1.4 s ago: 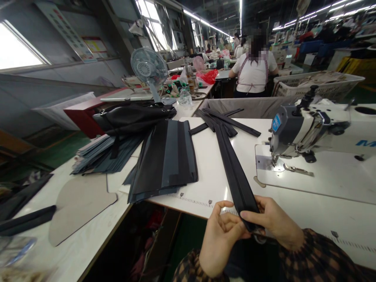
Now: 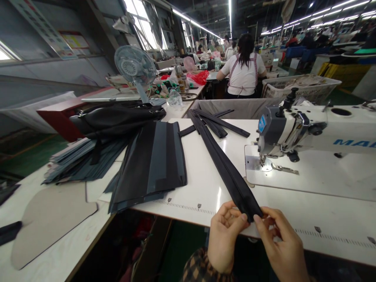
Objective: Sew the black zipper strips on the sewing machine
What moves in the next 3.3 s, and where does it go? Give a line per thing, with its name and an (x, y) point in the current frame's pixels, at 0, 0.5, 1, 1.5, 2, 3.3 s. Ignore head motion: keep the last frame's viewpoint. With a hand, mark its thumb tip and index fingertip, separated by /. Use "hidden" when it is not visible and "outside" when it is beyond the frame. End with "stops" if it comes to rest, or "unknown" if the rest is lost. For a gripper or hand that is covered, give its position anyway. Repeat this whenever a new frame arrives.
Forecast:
black zipper strip: (227, 172) (227, 170) (228, 171) (230, 173) (230, 173) (222, 181)
left hand: (247, 216)/(242, 206) (249, 215)/(244, 206) (247, 215)/(244, 211) (251, 217)/(247, 213) (247, 221)/(245, 216) (234, 226)/(235, 225)
right hand: (258, 221)/(260, 213) (261, 223)/(262, 217) (256, 220)/(254, 216) (257, 222)/(257, 224) (257, 217)/(265, 236) (242, 224)/(252, 239)

